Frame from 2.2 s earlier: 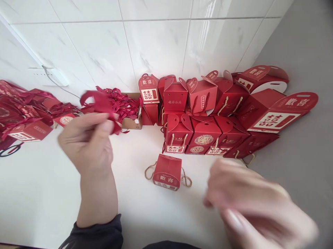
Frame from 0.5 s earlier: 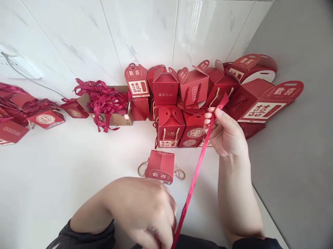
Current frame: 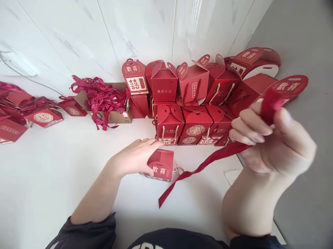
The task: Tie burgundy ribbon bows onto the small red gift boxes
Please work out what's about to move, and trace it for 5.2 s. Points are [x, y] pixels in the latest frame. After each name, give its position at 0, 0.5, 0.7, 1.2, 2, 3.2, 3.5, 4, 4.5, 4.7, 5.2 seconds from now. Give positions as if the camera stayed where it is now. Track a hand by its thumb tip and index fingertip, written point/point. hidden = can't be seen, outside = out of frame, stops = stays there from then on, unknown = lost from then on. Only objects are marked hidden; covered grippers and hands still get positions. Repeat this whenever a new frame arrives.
small red gift box with rope handles: [160, 165] [163, 159] [162, 160] [163, 161] [153, 163] stops
burgundy satin ribbon: [221, 154] [225, 185] [205, 187] [187, 162] [181, 167] [180, 167] [180, 168] [178, 166] stops
left hand: [154, 174]/[167, 148] [163, 140]/[169, 152] [166, 140]/[163, 161] [170, 156]/[159, 159] [151, 158]/[154, 159] [154, 154]/[158, 156] [155, 154]/[159, 157] [156, 155]/[162, 158] [158, 158]/[163, 158] stops
right hand: [276, 108]/[254, 122] [196, 154]/[194, 156] [176, 155]/[176, 161] [176, 145]/[176, 141] [172, 157]/[171, 159] [171, 157]/[170, 158] [171, 158]/[170, 160] [169, 154]/[170, 155] [170, 158]/[170, 158] [169, 157]/[170, 157] [169, 152]/[168, 153]

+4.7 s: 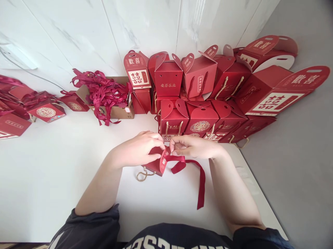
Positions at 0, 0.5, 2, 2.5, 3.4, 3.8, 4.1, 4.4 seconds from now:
burgundy satin ribbon: [183, 163] [182, 161] [183, 162] [183, 161] [174, 165] stops
left hand: [162, 155]/[167, 154] [162, 154]/[166, 155] [163, 158]/[167, 157] [163, 158]/[167, 156] [150, 146]/[150, 139] [143, 147]/[149, 143] stops
right hand: [173, 153]/[173, 153] [173, 148]/[172, 149] [174, 152]/[171, 155] [174, 150]/[172, 154] [158, 142]/[155, 147] [152, 148]/[154, 154] [152, 148]/[153, 154] [153, 145]/[153, 152]

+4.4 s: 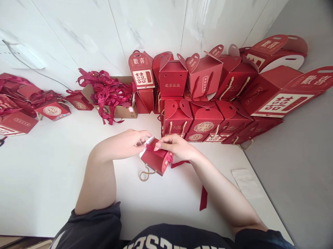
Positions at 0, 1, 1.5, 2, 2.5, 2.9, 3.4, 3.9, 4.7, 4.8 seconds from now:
small red gift box with rope handles: [156, 157] [157, 157] [157, 158] [157, 157] [155, 157] [154, 157] [152, 156] [157, 162] [165, 175] [165, 175]
burgundy satin ribbon: [177, 164] [176, 164] [174, 161] [173, 164] [170, 160] [160, 150] [152, 149] [167, 151] [179, 134] [179, 134]
left hand: [148, 146]/[153, 144] [146, 143]/[145, 150] [138, 138]/[136, 142] [152, 147]/[150, 142] [154, 154]/[147, 147] [142, 149]/[137, 150] [125, 148]/[117, 152] [127, 160]/[128, 159] [185, 122]/[177, 119] [185, 121]/[178, 118]

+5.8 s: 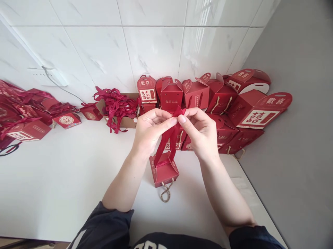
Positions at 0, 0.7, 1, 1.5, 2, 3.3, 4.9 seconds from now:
small red gift box with rope handles: [164, 170] [164, 170] [164, 170] [166, 169] [168, 171] [172, 173] [172, 174]
burgundy satin ribbon: [171, 138] [173, 135] [173, 135] [173, 136] [174, 138] [178, 160] [167, 172]
left hand: [177, 119]/[171, 118] [179, 119]/[171, 120] [180, 116]/[172, 118] [165, 176]/[172, 147] [167, 174]/[174, 163] [174, 173]/[168, 174] [174, 171]/[163, 174]
right hand: [180, 117]/[182, 118] [188, 108]/[185, 114] [184, 113]/[183, 118] [182, 118]/[184, 124] [181, 117]/[184, 124] [186, 166]/[183, 166] [142, 188]/[141, 192]

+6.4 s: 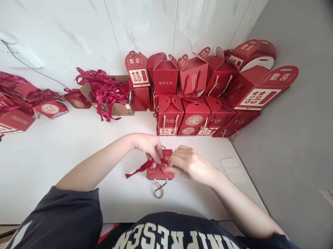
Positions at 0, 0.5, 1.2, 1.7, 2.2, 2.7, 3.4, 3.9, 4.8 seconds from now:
small red gift box with rope handles: [160, 166] [160, 165] [166, 161] stops
burgundy satin ribbon: [151, 163] [151, 162] [169, 162] [169, 162] [170, 163] [170, 163] [164, 161] [174, 150] [170, 155]
left hand: [161, 165]/[162, 166] [162, 164]/[163, 165] [162, 153]/[164, 155] [163, 155]/[164, 156] [163, 155]/[163, 158] [163, 155]/[162, 158] [162, 155]/[162, 158] [163, 156]/[163, 158] [163, 158]/[166, 158]
right hand: [166, 167]/[172, 169] [166, 175]/[167, 177] [168, 155]/[166, 155] [173, 153]/[168, 150] [174, 152]/[171, 153] [172, 154]/[171, 154] [173, 150]/[175, 149] [193, 142]/[185, 135] [170, 151]/[173, 158]

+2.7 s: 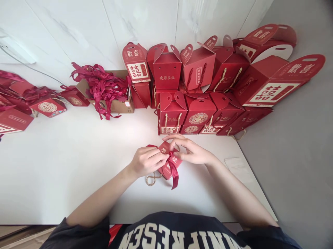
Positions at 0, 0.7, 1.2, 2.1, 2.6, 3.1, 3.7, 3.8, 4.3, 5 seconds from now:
burgundy satin ribbon: [172, 165] [167, 163] [177, 150] [172, 156] [169, 158] [167, 159] stops
left hand: [165, 155]/[164, 159] [164, 155]/[164, 159] [165, 157]/[165, 159] [165, 159]/[168, 159] [163, 159]/[157, 162] [156, 162]/[150, 165] [161, 165]/[147, 173] [162, 166]/[148, 174] stops
right hand: [174, 155]/[174, 155] [176, 151]/[178, 150] [197, 141]/[188, 134] [173, 152]/[175, 160] [175, 154]/[182, 156] [180, 154]/[187, 157] [171, 154]/[186, 163] [168, 156]/[185, 163] [177, 160]/[177, 162] [171, 161]/[168, 167]

